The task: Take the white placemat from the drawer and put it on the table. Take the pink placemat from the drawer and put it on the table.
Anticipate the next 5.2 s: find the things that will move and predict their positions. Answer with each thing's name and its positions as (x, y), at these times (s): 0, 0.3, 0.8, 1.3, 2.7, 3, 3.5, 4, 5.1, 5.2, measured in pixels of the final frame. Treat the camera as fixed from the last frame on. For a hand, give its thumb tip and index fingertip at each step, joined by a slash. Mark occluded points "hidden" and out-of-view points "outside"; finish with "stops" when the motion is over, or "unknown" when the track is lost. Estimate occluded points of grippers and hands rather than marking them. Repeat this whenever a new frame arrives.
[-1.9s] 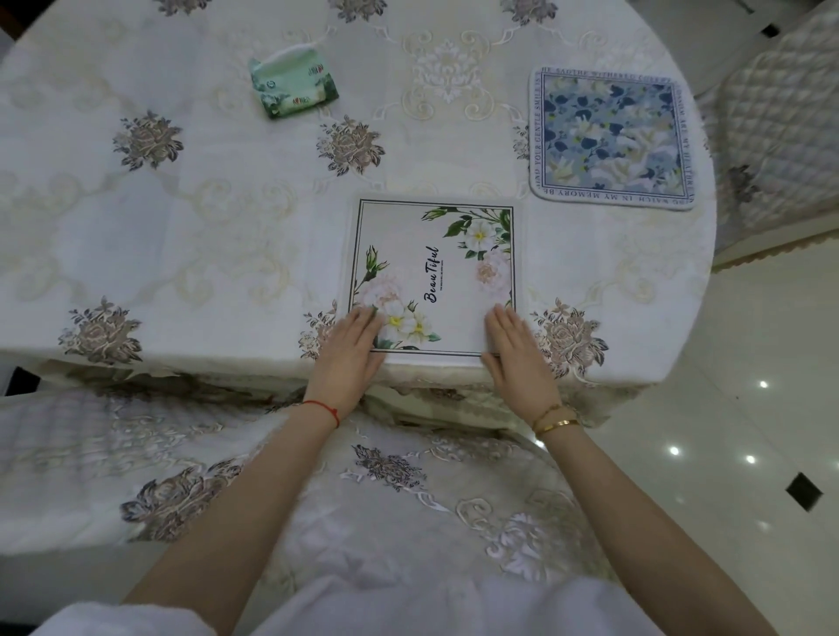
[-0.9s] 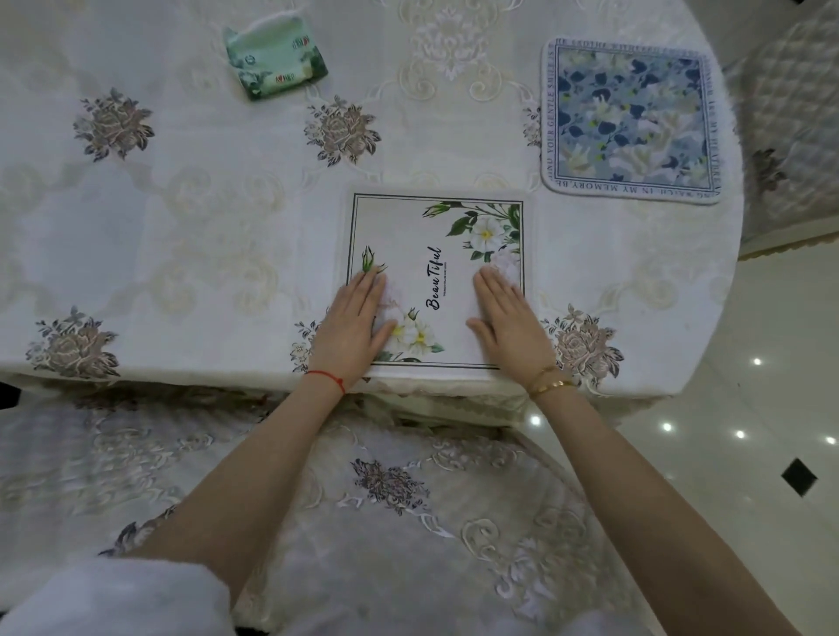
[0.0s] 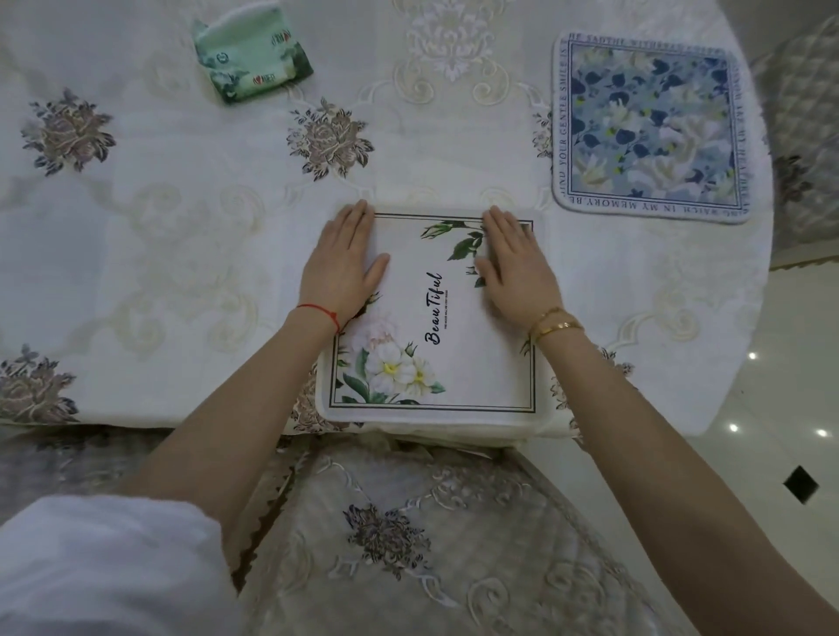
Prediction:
left hand: (384, 253)/(366, 209) (399, 276)/(386, 229) (364, 318)/(346, 274) (375, 374)/(356, 324) (616, 571)/(611, 534) outside outside outside outside outside
right hand: (480, 255)/(490, 213) (461, 279)/(469, 232) (516, 325)/(534, 282) (509, 382)/(526, 334) outside outside outside outside outside outside

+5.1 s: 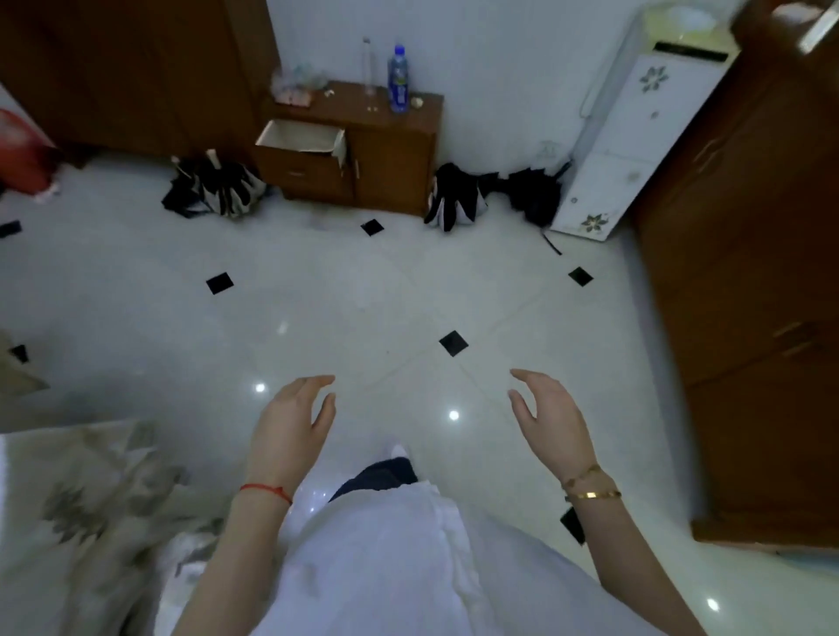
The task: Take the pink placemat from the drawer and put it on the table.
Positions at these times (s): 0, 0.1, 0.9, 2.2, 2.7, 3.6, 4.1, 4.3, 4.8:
pink floral placemat: hidden hidden (315, 147) (315, 147) (315, 147) (312, 146) (296, 110) (294, 81) (295, 30)
left hand: (327, 399)/(328, 383) (322, 328)/(324, 316) (293, 88)/(291, 86) (244, 21)/(247, 20) (270, 100)/(273, 103) (284, 149)/(283, 153) (264, 102)/(269, 104) (257, 71)/(262, 73) (253, 15)/(260, 9)
right hand: (514, 394)/(515, 375) (498, 318)/(499, 303) (396, 83)/(396, 79) (316, 37)/(320, 38) (323, 104)/(328, 108) (327, 141)/(331, 138) (318, 111)/(321, 110) (315, 83)/(319, 81) (307, 37)/(317, 35)

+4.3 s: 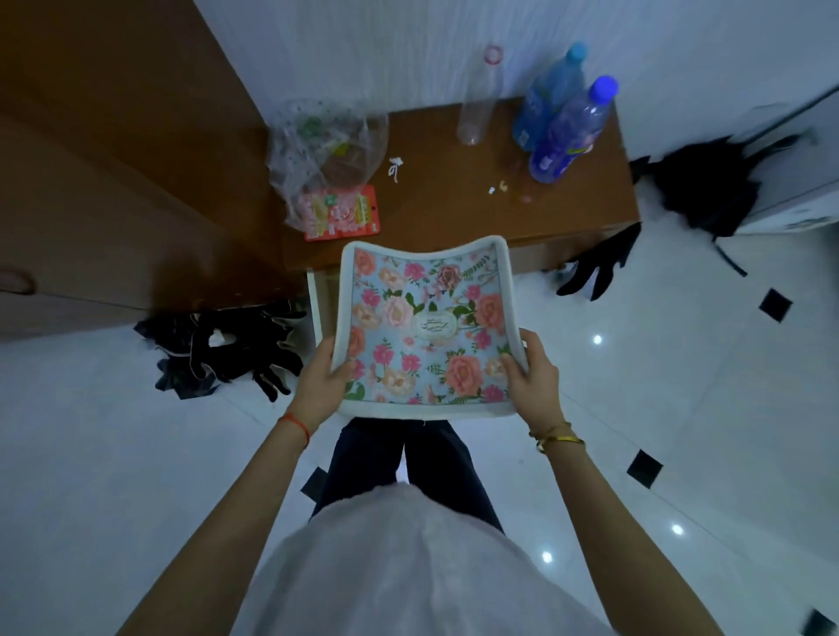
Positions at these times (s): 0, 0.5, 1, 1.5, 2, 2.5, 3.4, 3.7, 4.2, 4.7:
pink floral placemat: (430, 327) (493, 332) (617, 422) outside outside outside outside outside outside outside
left hand: (355, 358)/(353, 337) (371, 350)/(381, 319) (495, 370)/(521, 348) (762, 580)/(798, 579) outside outside outside outside outside outside
right hand: (508, 356)/(508, 338) (585, 414)/(606, 388) (665, 569)/(704, 559) outside outside outside outside outside outside outside

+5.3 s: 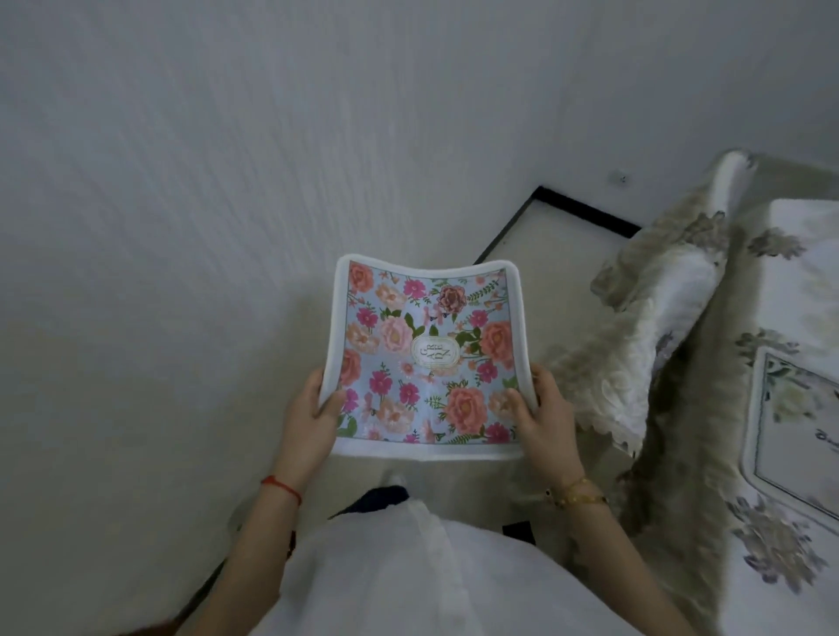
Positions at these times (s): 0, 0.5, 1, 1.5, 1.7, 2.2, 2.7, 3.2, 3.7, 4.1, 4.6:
pink floral placemat: (430, 355) (515, 227) (616, 147) (700, 127) (732, 130) (828, 179) outside outside outside outside outside
left hand: (345, 389)/(348, 369) (450, 213)/(458, 203) (560, 126)/(568, 119) (655, 94)/(669, 84) (693, 92)/(708, 85) (798, 129)/(818, 122) outside (836, 247)/outside (826, 251)/(834, 257) (825, 247)/(832, 252) (828, 237)/(834, 242)
right hand: (510, 390)/(515, 372) (563, 262)/(574, 245) (651, 177)/(666, 168) (713, 152)/(732, 149) (736, 152)/(758, 151) (810, 197)/(836, 204) outside (833, 312)/outside (821, 318)/(834, 330) (815, 314)/(828, 325) (821, 300)/(832, 311)

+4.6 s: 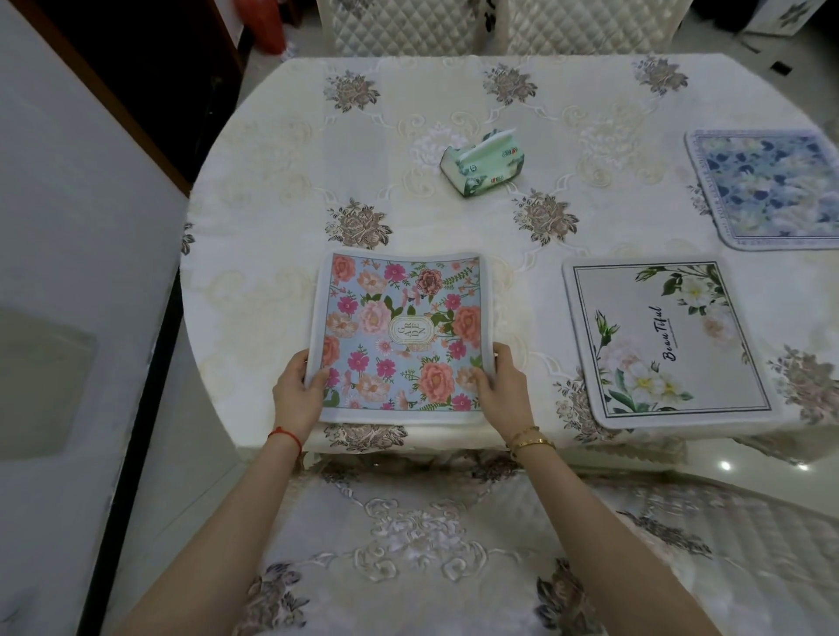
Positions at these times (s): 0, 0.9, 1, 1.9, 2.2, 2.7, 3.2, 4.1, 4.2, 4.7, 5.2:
left hand: (326, 368)/(320, 354) (325, 346)/(318, 330) (333, 324)/(328, 303) (354, 290)/(342, 259) (385, 312)/(376, 279) (363, 358)/(354, 320) (340, 387)/(322, 349) (376, 349)/(365, 311) (380, 343)/(367, 307) (351, 324)/(338, 290) (373, 288)/(360, 257)
right hand: (476, 368)/(485, 355) (478, 348)/(485, 326) (461, 322)/(466, 299) (461, 289)/(474, 262) (425, 310)/(433, 277) (432, 358)/(443, 321) (474, 390)/(492, 350) (419, 347)/(426, 311) (413, 342)/(422, 305) (439, 316)/(445, 279) (420, 293)/(430, 258)

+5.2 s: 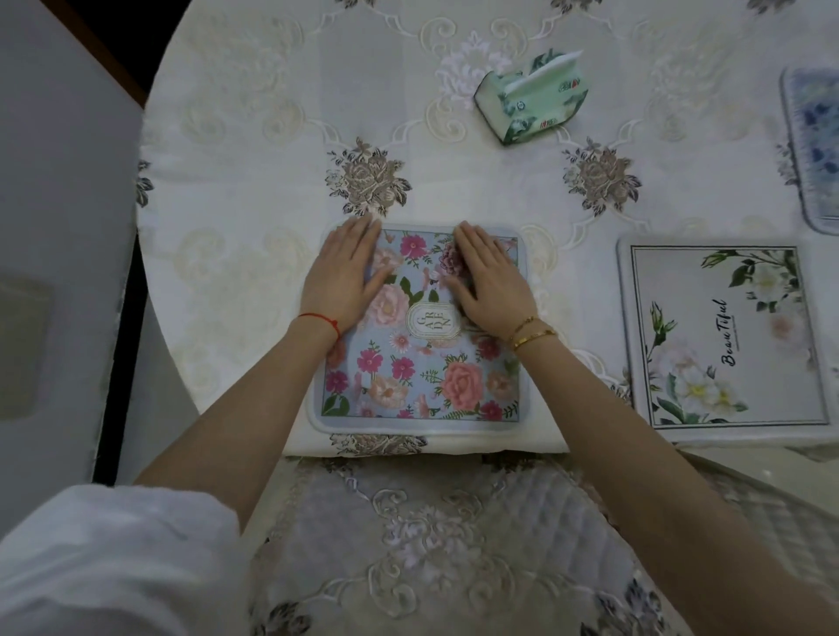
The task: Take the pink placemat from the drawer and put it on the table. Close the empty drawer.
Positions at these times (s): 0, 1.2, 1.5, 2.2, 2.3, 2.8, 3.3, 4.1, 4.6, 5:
left hand: (389, 265)/(372, 222) (379, 404)/(363, 354) (352, 421)/(330, 363) (446, 499)/(453, 461) (490, 520)/(498, 483) outside outside outside outside outside
right hand: (448, 275)/(462, 229) (446, 404)/(467, 348) (495, 423)/(518, 369) (631, 562)/(647, 524) (678, 607)/(693, 568) outside outside outside outside outside

